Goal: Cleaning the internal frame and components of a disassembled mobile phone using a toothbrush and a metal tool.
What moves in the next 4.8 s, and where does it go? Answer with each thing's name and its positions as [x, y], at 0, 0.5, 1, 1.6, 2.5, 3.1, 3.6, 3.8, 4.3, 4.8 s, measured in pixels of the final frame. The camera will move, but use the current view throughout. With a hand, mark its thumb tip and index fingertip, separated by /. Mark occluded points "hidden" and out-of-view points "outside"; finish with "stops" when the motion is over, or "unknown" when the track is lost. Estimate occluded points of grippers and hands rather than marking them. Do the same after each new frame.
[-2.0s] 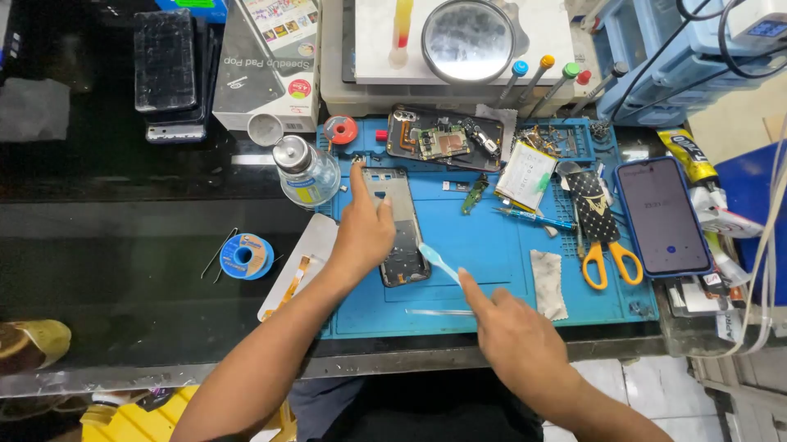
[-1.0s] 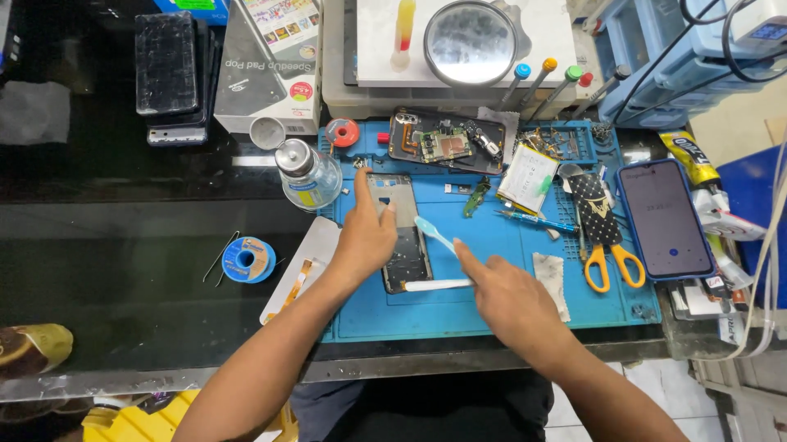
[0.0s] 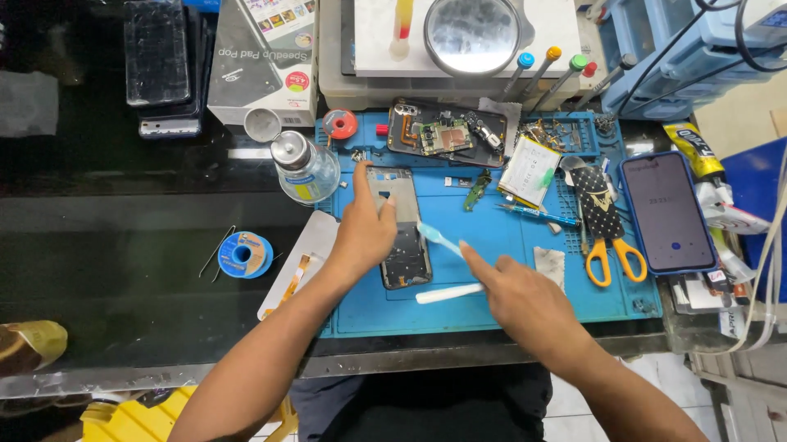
phone internal frame: [398, 227] [399, 228] [398, 228] [398, 228] [379, 203] [378, 200] [402, 228] [408, 247] [407, 253] [406, 253]
light blue toothbrush: [469, 259] [478, 284] [483, 301] [477, 284] [489, 298] [550, 319] [473, 276] [508, 265] [491, 246] [476, 241]
thin metal tool: [467, 290] [481, 319] [489, 340] [478, 322] [500, 337] [568, 353] [474, 308] [526, 305] [490, 278] [479, 274]
left hand: [390, 202]/[371, 162] [391, 203]/[370, 163] [389, 202]/[371, 165] [388, 202]/[371, 165] [366, 175]/[341, 136] [365, 171]/[338, 131] [398, 204]/[376, 157] [413, 219]/[404, 174] [414, 229]/[404, 185] [416, 233]/[400, 189]
right hand: [492, 280]/[465, 246] [505, 311]/[473, 272] [517, 330]/[476, 290] [510, 316]/[472, 272] [506, 327]/[483, 283] [588, 354]/[546, 302] [493, 296]/[462, 262] [538, 294]/[504, 261] [506, 269]/[487, 235] [492, 261]/[470, 232]

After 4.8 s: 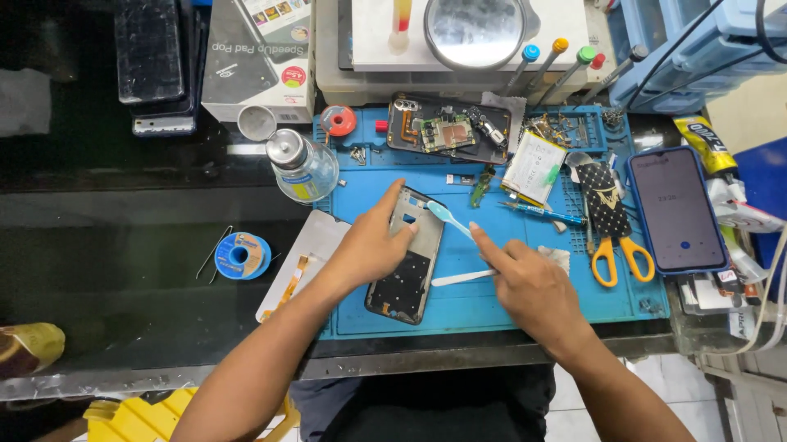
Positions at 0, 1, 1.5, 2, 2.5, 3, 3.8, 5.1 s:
phone internal frame: [406, 254] [407, 258] [407, 259] [408, 259] [408, 260] [407, 257] [364, 195] [400, 273]
light blue toothbrush: [478, 241] [466, 216] [466, 214] [468, 215] [482, 221] [504, 236] [480, 228] [492, 223]
thin metal tool: [481, 274] [466, 243] [468, 242] [472, 242] [482, 251] [502, 270] [481, 257] [496, 264]
left hand: [416, 234]/[400, 188] [414, 225]/[400, 194] [414, 227]/[399, 197] [415, 227]/[400, 196] [416, 229]/[400, 199] [415, 230]/[402, 198] [361, 169]/[336, 118] [425, 250]/[427, 224]
right hand: [495, 261]/[472, 231] [483, 226]/[453, 200] [486, 225]/[454, 202] [490, 226]/[456, 203] [503, 234]/[471, 209] [528, 255]/[498, 229] [491, 248]/[469, 218] [513, 241]/[488, 215]

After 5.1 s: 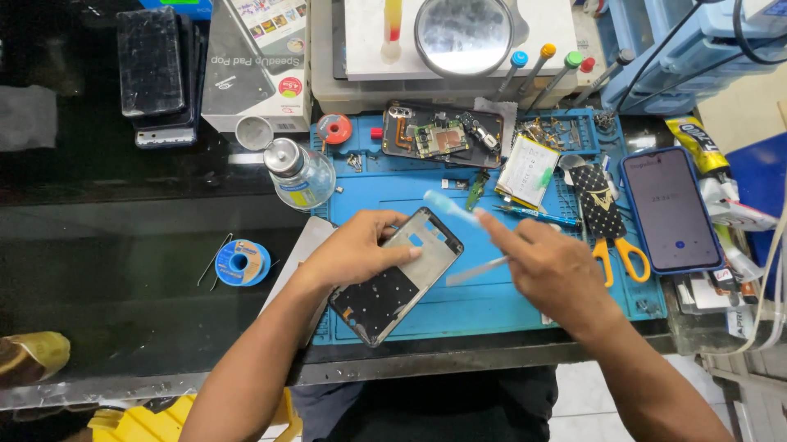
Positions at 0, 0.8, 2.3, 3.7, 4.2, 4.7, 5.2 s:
phone internal frame: [396, 276] [389, 270] [389, 264] [411, 292] [412, 293] [435, 232] [426, 253]
light blue toothbrush: [486, 225] [459, 230] [462, 326] [515, 225] [516, 221] [545, 210] [483, 240]
thin metal tool: [491, 265] [461, 259] [465, 362] [552, 239] [545, 238] [565, 231] [496, 268]
left hand: [420, 253]/[422, 228] [406, 245]/[405, 218] [402, 237]/[416, 223] [426, 261]/[434, 215] [431, 263]/[442, 218] [408, 215]/[394, 188] [409, 241]/[385, 209]
right hand: [507, 242]/[481, 217] [478, 249]/[450, 219] [488, 351]/[446, 312] [488, 258]/[481, 248] [489, 252]/[480, 252] [509, 233]/[505, 243] [492, 258]/[487, 222]

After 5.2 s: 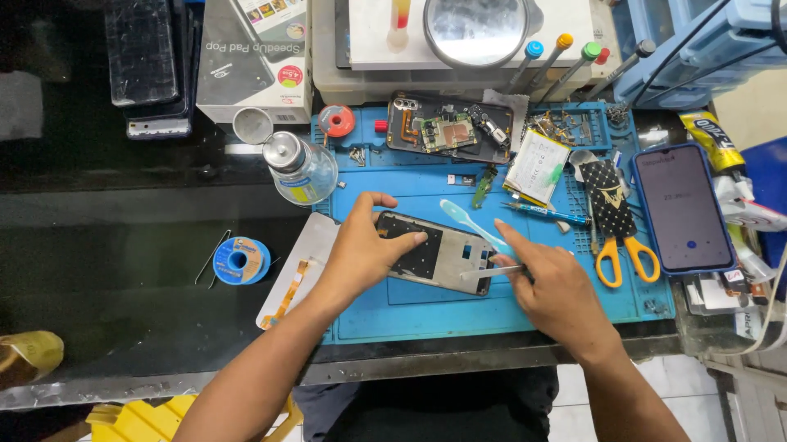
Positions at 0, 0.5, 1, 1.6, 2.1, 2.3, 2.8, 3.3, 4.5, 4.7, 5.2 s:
light blue toothbrush: [493, 241] [503, 223] [543, 220] [563, 222] [559, 224] [545, 222] [519, 250] [528, 251] stops
thin metal tool: [507, 270] [511, 247] [524, 249] [540, 240] [540, 240] [531, 236] [576, 213] [534, 283] [504, 293] [502, 291] [513, 290]
left hand: [417, 241]/[392, 206] [408, 231]/[396, 202] [410, 234]/[397, 208] [408, 225]/[396, 201] [410, 235]/[392, 193] [409, 231]/[398, 193] [409, 240]/[389, 219] [408, 250]/[404, 231] [414, 238]/[403, 237] stops
right hand: [502, 260]/[498, 222] [517, 249]/[504, 218] [546, 258]/[542, 211] [557, 250]/[560, 206] [554, 254]/[557, 208] [548, 244]/[533, 214] [560, 234]/[554, 210] [506, 265]/[509, 261] [490, 273]/[495, 275] [488, 272]/[495, 271] [495, 270]/[499, 263]

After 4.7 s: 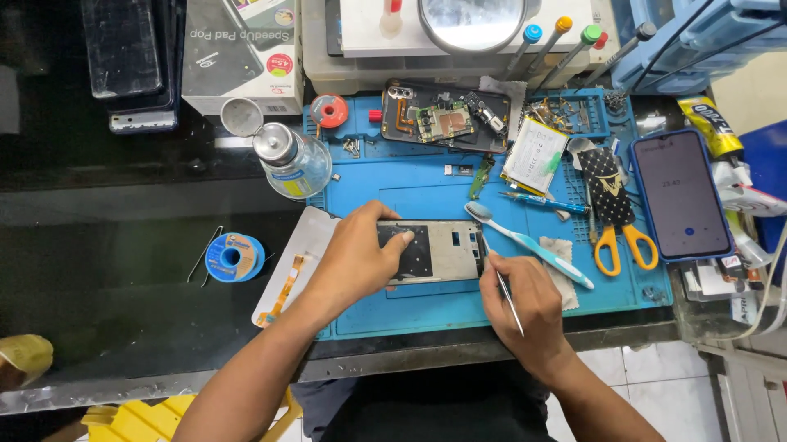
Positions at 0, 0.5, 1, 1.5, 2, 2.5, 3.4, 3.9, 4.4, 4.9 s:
thin metal tool: [502, 284] [512, 282] [509, 299] [529, 266] [531, 274] [530, 273] [522, 274] [516, 267] [506, 260] [494, 251]
left hand: [411, 232]/[400, 229] [410, 232]/[400, 228] [412, 232]/[400, 227] [408, 242]/[403, 225] [400, 241]/[399, 230] [402, 243]/[408, 221] [403, 239]/[415, 225] stops
right hand: [488, 265]/[494, 263] [494, 263]/[499, 256] [492, 276]/[498, 272] [500, 245]/[502, 246] [500, 263]/[501, 259] [501, 266]/[499, 261] [490, 264]/[489, 262] [487, 259]/[486, 254] [477, 253]/[475, 248] [468, 249]/[464, 241]

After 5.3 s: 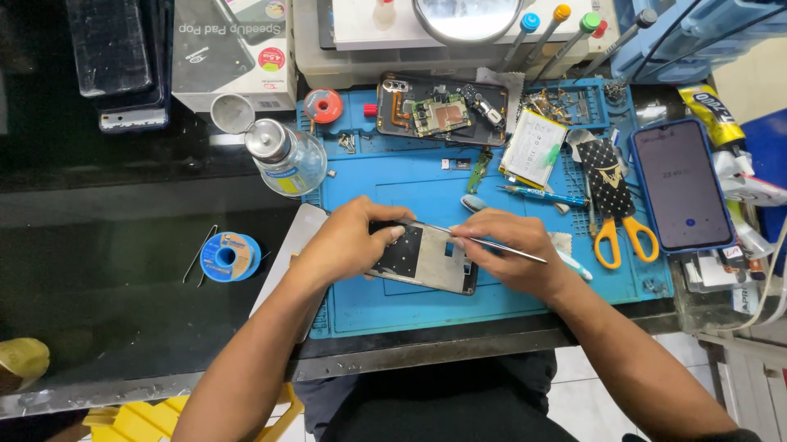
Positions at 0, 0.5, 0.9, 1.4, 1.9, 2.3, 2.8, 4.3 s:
thin metal tool: [484, 242] [482, 245] [479, 246] [480, 247] [477, 245] [479, 246] [456, 242] [451, 245]
left hand: [401, 233]/[413, 218] [402, 233]/[416, 218] [402, 232]/[414, 220] [401, 234]/[413, 219] [403, 232]/[415, 216] [403, 232]/[413, 216] [402, 236]/[394, 217] [408, 238]/[397, 219]
right hand: [458, 240]/[454, 232] [453, 244]/[454, 238] [451, 242]/[451, 238] [451, 243]/[451, 237] [448, 238]/[446, 232] [452, 239]/[446, 233] [428, 236]/[423, 229] [420, 236]/[419, 233]

